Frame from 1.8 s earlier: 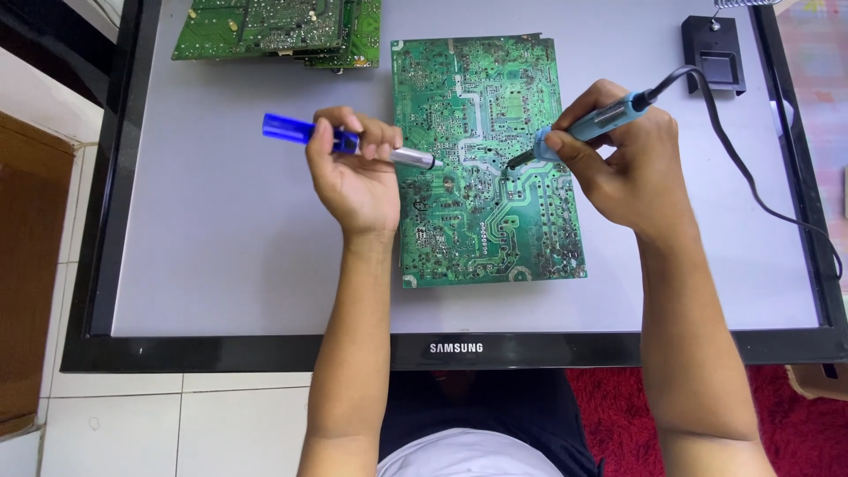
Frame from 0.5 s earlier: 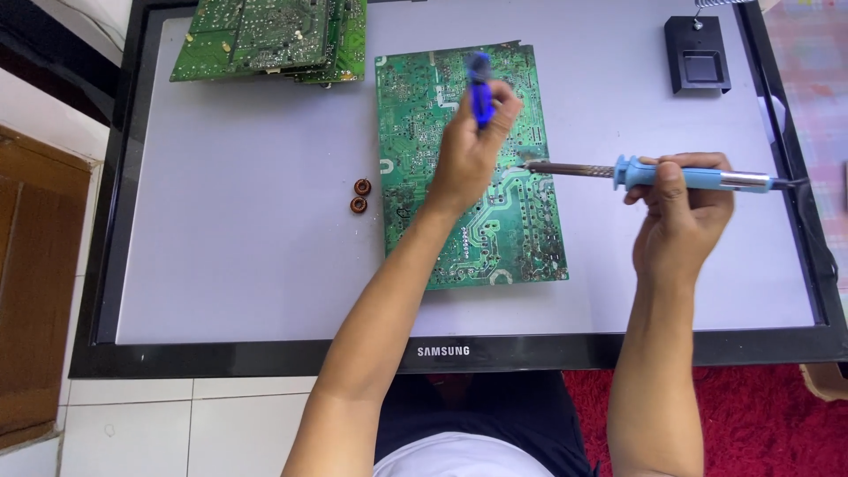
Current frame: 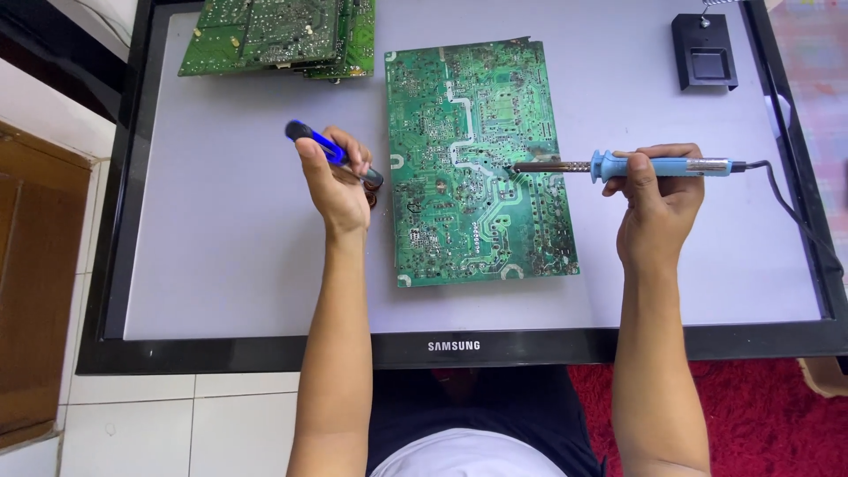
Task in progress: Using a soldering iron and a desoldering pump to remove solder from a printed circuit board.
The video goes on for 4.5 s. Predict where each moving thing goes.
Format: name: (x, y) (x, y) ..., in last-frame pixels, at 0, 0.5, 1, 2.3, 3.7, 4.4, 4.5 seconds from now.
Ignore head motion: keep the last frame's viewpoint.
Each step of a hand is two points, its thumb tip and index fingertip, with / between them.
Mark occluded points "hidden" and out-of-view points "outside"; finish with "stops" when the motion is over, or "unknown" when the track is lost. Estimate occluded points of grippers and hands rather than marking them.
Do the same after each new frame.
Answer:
blue and silver desoldering pump: (337, 155) (349, 156) (353, 154) (338, 136) (474, 113) stops
left hand: (303, 145)/(352, 161) (347, 138)/(377, 151) (357, 141)/(380, 149) (340, 121)/(367, 136) (474, 91)/(491, 113) (480, 94)/(498, 115) (482, 94)/(498, 116)
right hand: (638, 153)/(646, 156) (635, 150)/(646, 156) (626, 145)/(639, 153) (643, 139)/(658, 155) (641, 127)/(655, 144) (644, 147)/(655, 162) (636, 147)/(651, 159)

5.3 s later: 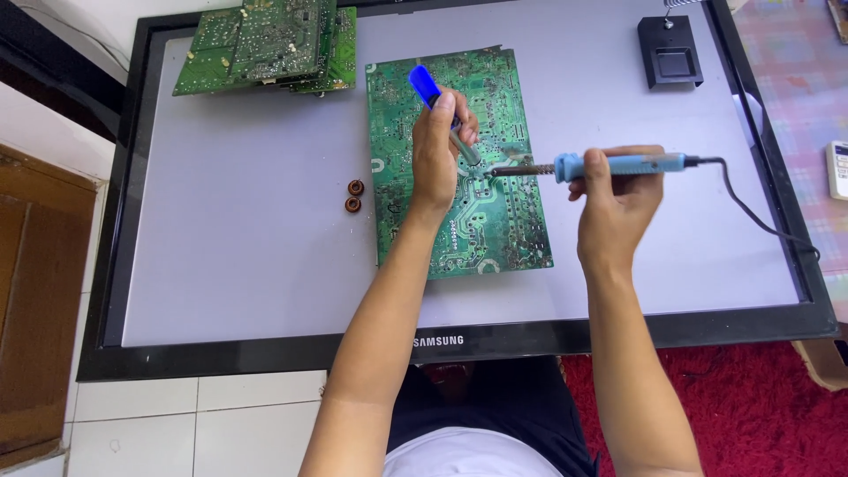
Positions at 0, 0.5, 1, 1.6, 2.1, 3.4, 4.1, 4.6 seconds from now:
light blue soldering iron: (583, 167) (627, 174) (597, 157) (563, 137) (549, 118) (582, 156) (626, 172) (598, 165)
blue and silver desoldering pump: (447, 119) (472, 111) (360, 107) (320, 155) (326, 149) (453, 111) (469, 104) (323, 116)
left hand: (447, 98)/(465, 119) (508, 111)/(495, 111) (369, 96)/(390, 112) (300, 138)/(337, 162) (326, 136)/(347, 148) (457, 95)/(479, 111) (505, 100)/(496, 101) (342, 101)/(348, 104)
right hand: (595, 147)/(610, 159) (645, 153)/(655, 167) (614, 138)/(624, 149) (554, 130)/(576, 127) (534, 109)/(550, 110) (582, 146)/(595, 147) (641, 160)/(648, 163) (610, 151)/(622, 155)

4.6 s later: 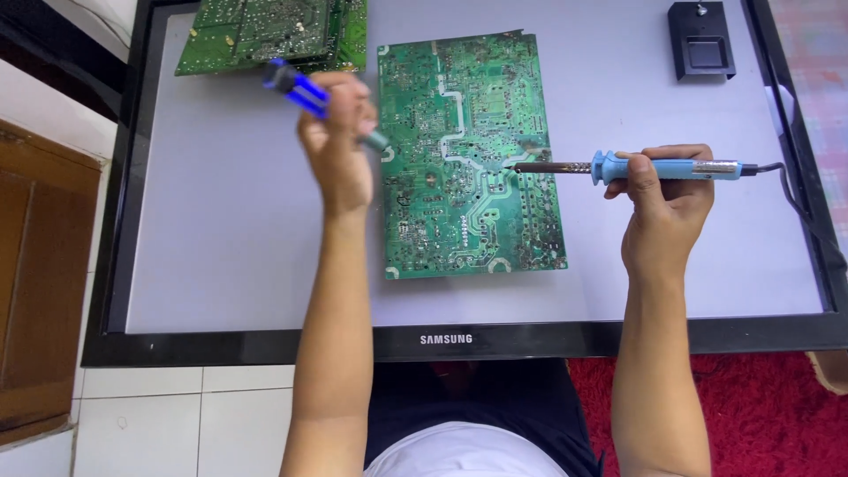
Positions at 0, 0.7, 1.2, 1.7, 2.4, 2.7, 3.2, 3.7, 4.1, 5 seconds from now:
light blue soldering iron: (623, 167) (615, 172) (607, 172) (606, 173) (606, 169) (603, 172) (587, 157) (577, 112) (612, 185) (608, 183)
blue and silver desoldering pump: (330, 109) (337, 150) (340, 153) (336, 150) stops
left hand: (351, 93)/(356, 95) (321, 132)/(353, 160) (342, 138)/(366, 149) (341, 135)/(360, 149) (337, 135)/(356, 144) (340, 137)/(357, 147) (341, 135)/(352, 149) (334, 137)/(357, 144) stops
right hand: (638, 153)/(650, 157) (629, 157)/(642, 162) (622, 160)/(635, 160) (619, 159)/(632, 163) (618, 152)/(635, 156) (618, 156)/(631, 162) (588, 138)/(613, 141) (572, 87)/(604, 83) (627, 172)/(631, 184) (624, 166)/(635, 181)

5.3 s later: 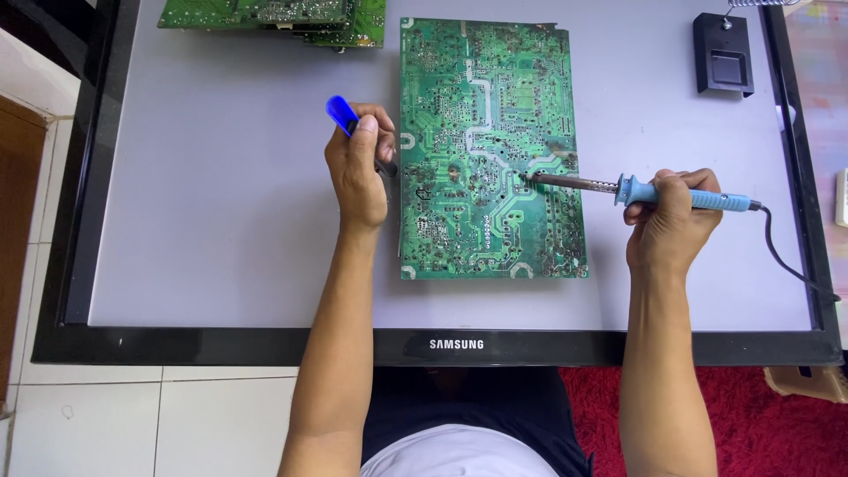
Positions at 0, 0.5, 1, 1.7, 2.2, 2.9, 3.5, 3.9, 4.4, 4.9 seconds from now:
light blue soldering iron: (641, 193) (650, 187) (631, 220) (635, 229) (624, 228) (622, 230) (624, 233) (631, 233) (640, 238) (638, 236)
blue and silver desoldering pump: (363, 136) (358, 129) (346, 142) (361, 153) (371, 157) (373, 156) (368, 157) (347, 153) (362, 155) (366, 158)
left hand: (369, 121)/(389, 131) (359, 113)/(379, 119) (307, 126)/(330, 127) (320, 137)/(336, 137) (328, 139)/(344, 140) (329, 137)/(347, 141) (307, 136)/(338, 134) (322, 133)/(355, 147) (334, 137)/(364, 140) (324, 140)/(367, 162)
right hand: (661, 177)/(672, 195) (674, 161)/(678, 184) (644, 210)/(656, 225) (655, 223)/(665, 238) (642, 220)/(653, 236) (640, 223)/(650, 241) (640, 223)/(642, 241) (647, 222)/(655, 241) (660, 227)/(669, 243) (659, 226)/(668, 244)

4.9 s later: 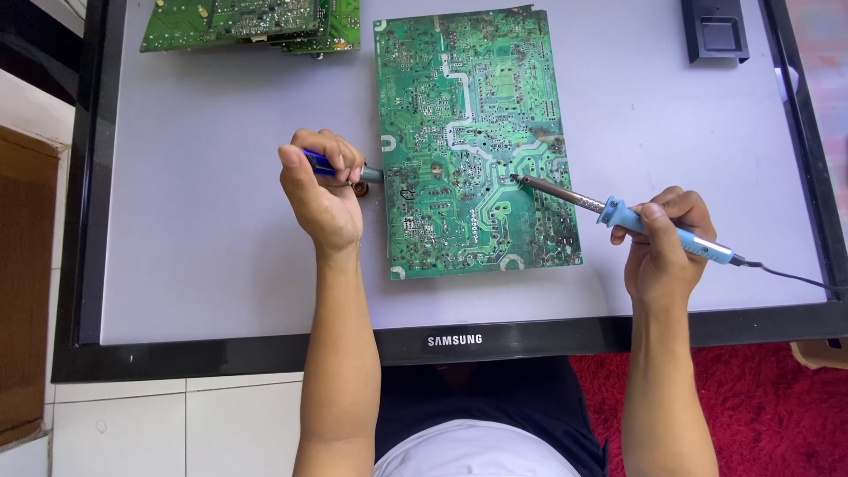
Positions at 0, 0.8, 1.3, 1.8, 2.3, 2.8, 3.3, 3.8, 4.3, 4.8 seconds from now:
light blue soldering iron: (627, 219) (627, 217) (634, 213) (635, 213) (633, 213) (594, 151) (588, 135) (612, 133) (643, 169) (645, 179)
blue and silver desoldering pump: (334, 166) (345, 152) (341, 156) (342, 154) (340, 153) (344, 157) (342, 157) (315, 143) (452, 137) (468, 138)
left hand: (287, 153)/(337, 169) (334, 131)/(365, 139) (327, 136)/(368, 165) (322, 136)/(360, 156) (324, 136)/(360, 158) (337, 141)/(366, 163) (337, 143)/(364, 163) (260, 133)/(334, 146) (425, 108)/(467, 144) (445, 106)/(481, 142)
right hand: (647, 207)/(658, 224) (645, 205)/(658, 223) (652, 200)/(665, 216) (653, 198)/(665, 216) (654, 198)/(668, 218) (610, 110)/(627, 151) (606, 99)/(628, 138) (627, 97)/(644, 128) (674, 145)/(685, 177) (678, 156)/(686, 191)

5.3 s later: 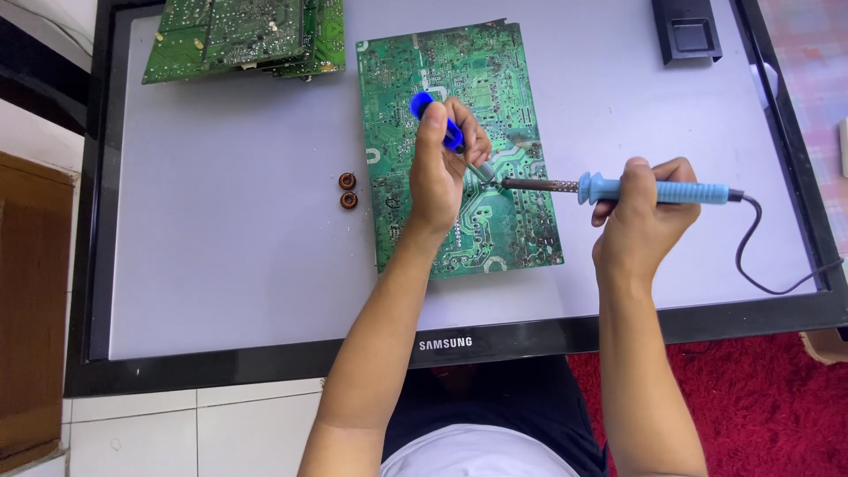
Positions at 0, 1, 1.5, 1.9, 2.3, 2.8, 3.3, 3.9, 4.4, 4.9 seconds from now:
light blue soldering iron: (612, 189) (621, 189) (608, 181) (613, 177) (611, 177) (613, 177) (614, 179) (601, 161) (588, 149) (573, 142)
blue and silver desoldering pump: (453, 136) (299, 170) (321, 180) (324, 172) (322, 173) (312, 184) stops
left hand: (441, 110)/(469, 144) (245, 174)/(317, 169) (293, 162)/(334, 187) (323, 155)/(339, 171) (322, 159)/(336, 177) (281, 176)/(325, 184) (308, 163)/(337, 181) (295, 171)/(329, 185) stops
right hand: (639, 161)/(646, 196) (648, 157)/(654, 191) (629, 146)/(639, 181) (635, 143)/(644, 178) (635, 143)/(642, 177) (635, 143)/(644, 176) (635, 146)/(644, 180) (606, 126)/(632, 159) (585, 116)/(616, 144) (564, 108)/(598, 138)

